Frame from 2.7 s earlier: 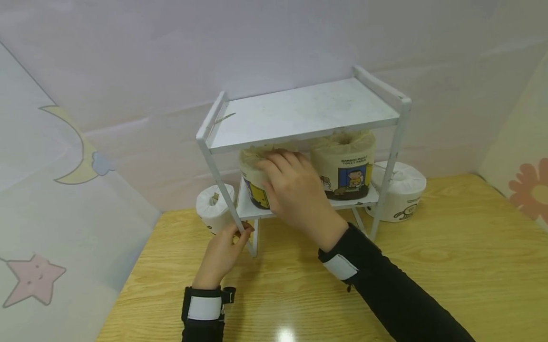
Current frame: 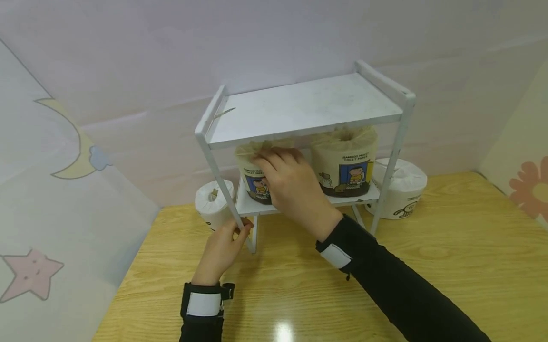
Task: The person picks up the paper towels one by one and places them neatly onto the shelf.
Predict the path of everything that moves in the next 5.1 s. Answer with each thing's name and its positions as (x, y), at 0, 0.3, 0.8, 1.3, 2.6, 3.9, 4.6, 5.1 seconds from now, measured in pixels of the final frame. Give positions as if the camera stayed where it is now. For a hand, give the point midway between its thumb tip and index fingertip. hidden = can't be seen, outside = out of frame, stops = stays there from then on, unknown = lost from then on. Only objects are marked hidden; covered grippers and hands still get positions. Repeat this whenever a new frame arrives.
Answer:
right hand: (265, 165) (273, 163) (278, 163) (274, 167) (322, 195) (430, 153) (431, 152) (407, 171)

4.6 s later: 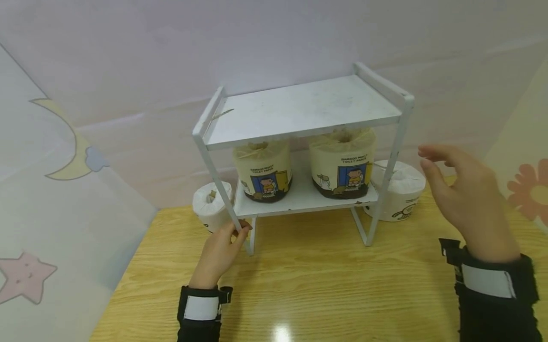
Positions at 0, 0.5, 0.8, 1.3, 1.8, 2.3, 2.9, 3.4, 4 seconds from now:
white-wrapped paper roll: (397, 191) (397, 191) (397, 191) (397, 191) (396, 190) (397, 190) (406, 195) (428, 210) (433, 233)
right hand: (430, 154) (406, 173) (402, 184) (392, 185) (389, 190) (394, 188) (398, 191) (421, 202) (423, 230)

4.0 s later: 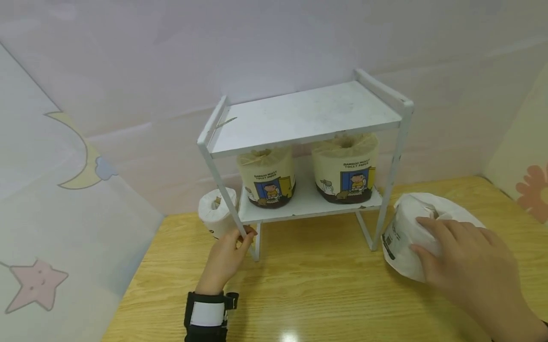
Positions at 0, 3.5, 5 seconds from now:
white-wrapped paper roll: (433, 237) (385, 130) (347, 84)
right hand: (427, 233) (373, 186) (329, 97)

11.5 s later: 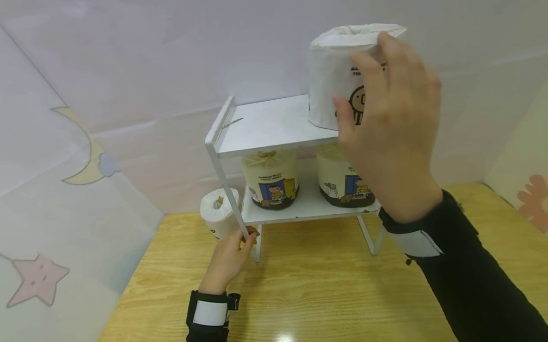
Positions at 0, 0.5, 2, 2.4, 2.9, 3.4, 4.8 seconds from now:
left hand: (262, 235) (262, 234) (262, 235) (263, 235) (263, 234) (262, 233) (226, 234)

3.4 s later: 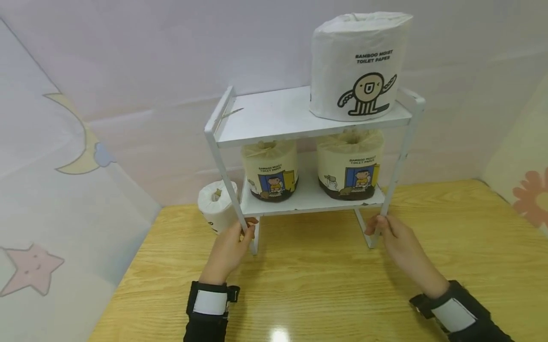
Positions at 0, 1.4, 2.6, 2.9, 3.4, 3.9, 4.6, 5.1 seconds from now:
white-wrapped paper roll: (218, 206) (220, 208) (220, 208) (221, 208) (220, 208) (219, 213) (220, 226) (220, 247)
left hand: (261, 226) (224, 226) (225, 212) (229, 211) (230, 212) (227, 217) (223, 229) (221, 254)

